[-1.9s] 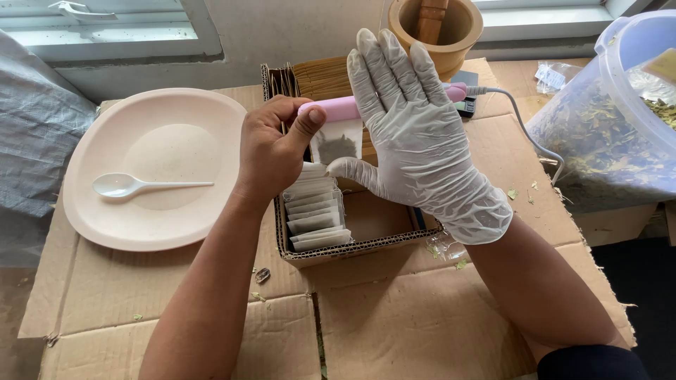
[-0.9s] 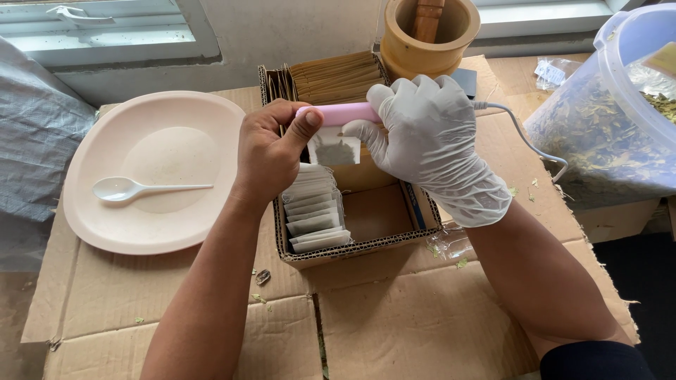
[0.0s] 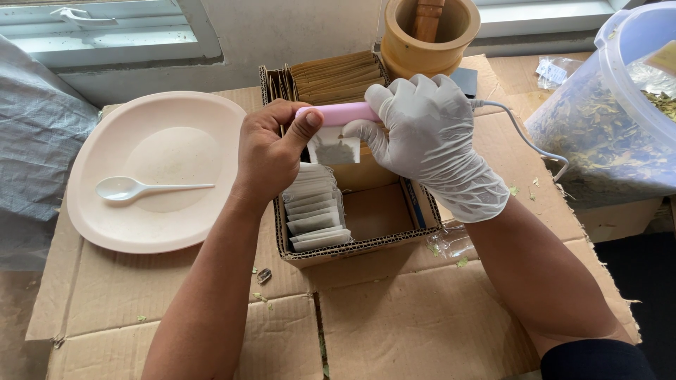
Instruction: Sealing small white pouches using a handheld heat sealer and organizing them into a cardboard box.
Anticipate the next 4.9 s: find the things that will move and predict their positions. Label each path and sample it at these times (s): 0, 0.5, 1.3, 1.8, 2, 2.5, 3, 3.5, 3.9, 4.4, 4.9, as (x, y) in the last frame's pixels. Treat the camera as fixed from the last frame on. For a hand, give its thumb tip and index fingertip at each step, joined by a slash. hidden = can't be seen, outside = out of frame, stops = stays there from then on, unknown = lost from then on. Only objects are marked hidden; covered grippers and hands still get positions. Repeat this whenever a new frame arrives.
pink handheld heat sealer: (380, 111) (379, 110) (402, 112) (407, 122) (407, 124) (403, 123) (403, 122) (398, 115) (386, 116) (385, 118) (394, 120)
white tea pouch: (335, 145) (335, 145) (358, 152) (368, 163) (369, 166) (367, 177) stops
left hand: (317, 111)/(321, 119) (318, 113)/(322, 118) (349, 124)/(344, 134) (355, 141)/(342, 139) (356, 145)/(343, 139) (358, 136)/(343, 133) (357, 135)/(342, 132) (351, 127)/(335, 117) (335, 140)/(319, 107) (333, 143)/(315, 105) (343, 148)/(327, 111)
right hand: (342, 122)/(389, 113) (344, 121)/(389, 112) (373, 127)/(404, 120) (378, 142)/(407, 136) (381, 144)/(404, 137) (377, 139)/(412, 141) (376, 139)/(414, 140) (375, 132)/(395, 122) (359, 147)/(366, 91) (359, 148)/(364, 93) (369, 152)/(372, 94)

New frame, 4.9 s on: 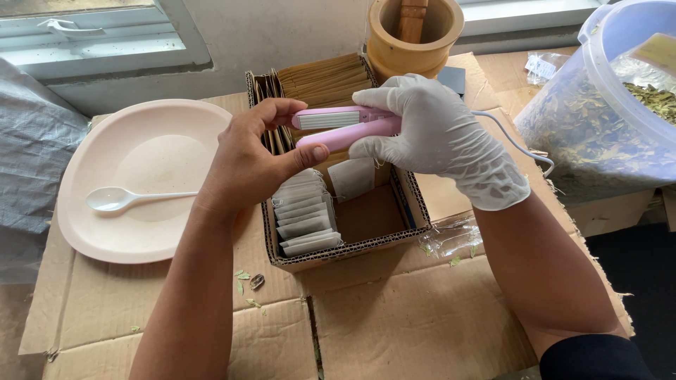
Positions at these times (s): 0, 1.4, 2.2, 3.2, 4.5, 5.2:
pink handheld heat sealer: (377, 122) (522, 126) (488, 142) (482, 140) (483, 150) (483, 150)
brown paper envelope: (441, 195) (441, 195) (441, 195) (441, 192) (452, 179) (414, 104)
left hand: (326, 152)/(310, 116) (434, 158)/(422, 142) (431, 154)/(421, 139) (436, 146)/(435, 146) (445, 134)/(441, 143) (362, 125)/(350, 114)
right hand: (354, 154)/(355, 96) (494, 143)/(508, 113) (486, 137)/(479, 119) (449, 169)/(452, 156) (450, 158)/(465, 156) (453, 99)/(453, 79)

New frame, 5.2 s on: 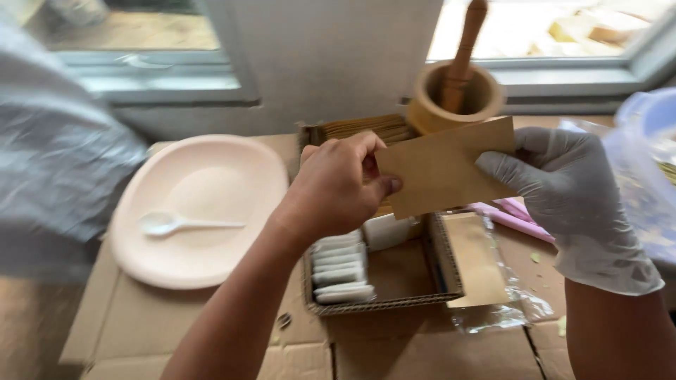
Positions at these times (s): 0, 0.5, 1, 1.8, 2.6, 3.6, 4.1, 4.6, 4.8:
brown paper envelope: (446, 167) (361, 203) (340, 202) (345, 212) (342, 216) (334, 220) (331, 219) (338, 228) (338, 217)
left hand: (396, 182)/(384, 171) (387, 240)/(364, 138) (367, 236)/(342, 144) (363, 232)/(356, 157) (357, 233)/(355, 175) (345, 245)/(351, 176) (347, 241)/(342, 164) (365, 249)/(366, 182) (346, 248)/(337, 157)
right hand: (482, 161)/(481, 142) (367, 186)/(394, 202) (370, 186)/(363, 157) (359, 192)/(357, 150) (354, 188)/(359, 157) (359, 190)/(347, 203) (360, 189)/(351, 204) (368, 211)/(355, 209) (365, 205)/(355, 197)

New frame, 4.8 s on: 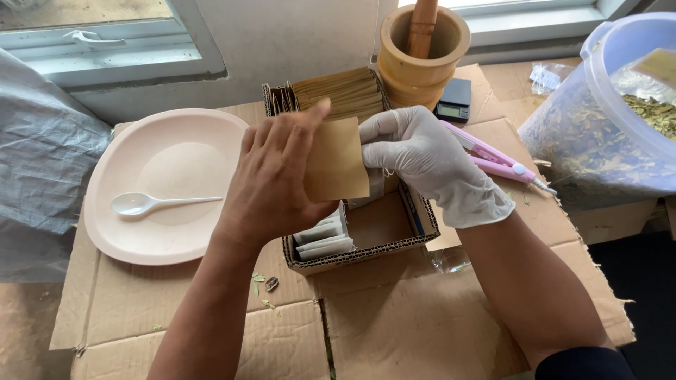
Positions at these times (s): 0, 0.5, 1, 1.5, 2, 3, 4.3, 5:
brown paper envelope: (325, 161) (326, 163) (326, 159) (331, 170) (338, 176) (317, 145) (331, 144) (330, 142)
left hand: (336, 201)/(323, 105) (337, 195)/(331, 120) (339, 193)/(334, 119) (350, 201)/(349, 130) (355, 198)/(357, 127) (338, 189)/(300, 93) (357, 179)/(313, 91) (354, 176)/(319, 102)
right hand: (353, 155)/(344, 149) (356, 164)/(349, 156) (354, 157)/(347, 156) (347, 166)/(335, 165) (374, 177)/(360, 129) (366, 138)/(357, 74) (339, 154)/(362, 63) (339, 155)/(367, 46)

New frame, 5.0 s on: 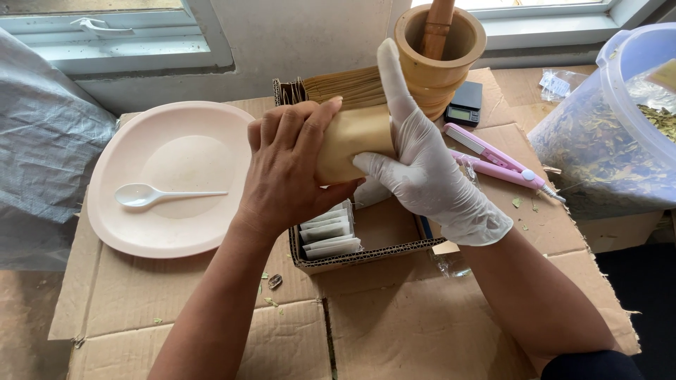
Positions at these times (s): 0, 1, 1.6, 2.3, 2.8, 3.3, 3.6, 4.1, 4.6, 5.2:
white tea pouch: (371, 192) (371, 192) (371, 192) (371, 192) (391, 159) (395, 137) (391, 121) (372, 129) (366, 130) (367, 126)
brown paper envelope: (343, 145) (330, 143) (326, 148) (326, 159) (323, 164) (322, 161) (327, 161) (316, 164) (314, 170) (320, 161)
left hand: (365, 180)/(334, 104) (354, 178)/(316, 89) (347, 182)/(318, 98) (347, 192)/(326, 112) (337, 203)/(331, 127) (339, 203)/(326, 122) (345, 203)/(326, 117) (327, 206)/(322, 126) (327, 212)/(316, 140) (333, 202)/(316, 123)
right hand: (353, 159)/(387, 50) (355, 163)/(373, 67) (368, 161)/(386, 56) (376, 206)/(367, 130) (392, 156)/(384, 148) (387, 134)/(384, 95) (379, 126)/(395, 75) (349, 147)/(373, 88) (352, 149)/(373, 73) (358, 134)/(366, 94)

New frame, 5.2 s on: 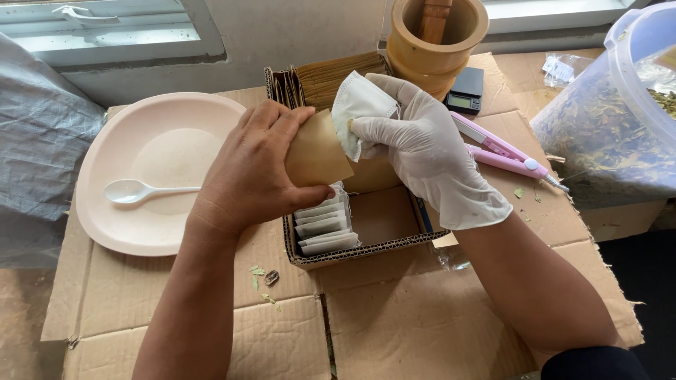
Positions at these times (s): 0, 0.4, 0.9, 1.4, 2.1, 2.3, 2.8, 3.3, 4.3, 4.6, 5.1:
white tea pouch: (361, 112) (359, 106) (356, 130) hidden hidden hidden hidden hidden hidden hidden hidden
brown paper envelope: (314, 151) (312, 146) (321, 147) (329, 138) (325, 150) (317, 148) (314, 150) (315, 152) (306, 143) (313, 147) (316, 150)
left hand: (328, 193)/(309, 110) (336, 189)/(307, 101) (348, 182)/(321, 95) (345, 183)/(316, 89) (338, 194)/(315, 116) (332, 195)/(305, 119) (328, 196)/(307, 118) (326, 200)/(310, 118) (323, 192)/(297, 107) (328, 197)/(307, 112) (329, 199)/(313, 117)
right hand: (353, 121)/(361, 79) (346, 130)/(346, 85) (336, 163)/(356, 76) (347, 155)/(360, 68) (340, 151)/(362, 67) (342, 150)/(374, 64) (344, 141)/(366, 61) (360, 148)/(359, 85) (352, 157)/(351, 80) (351, 142)/(352, 79) (340, 182)/(343, 77)

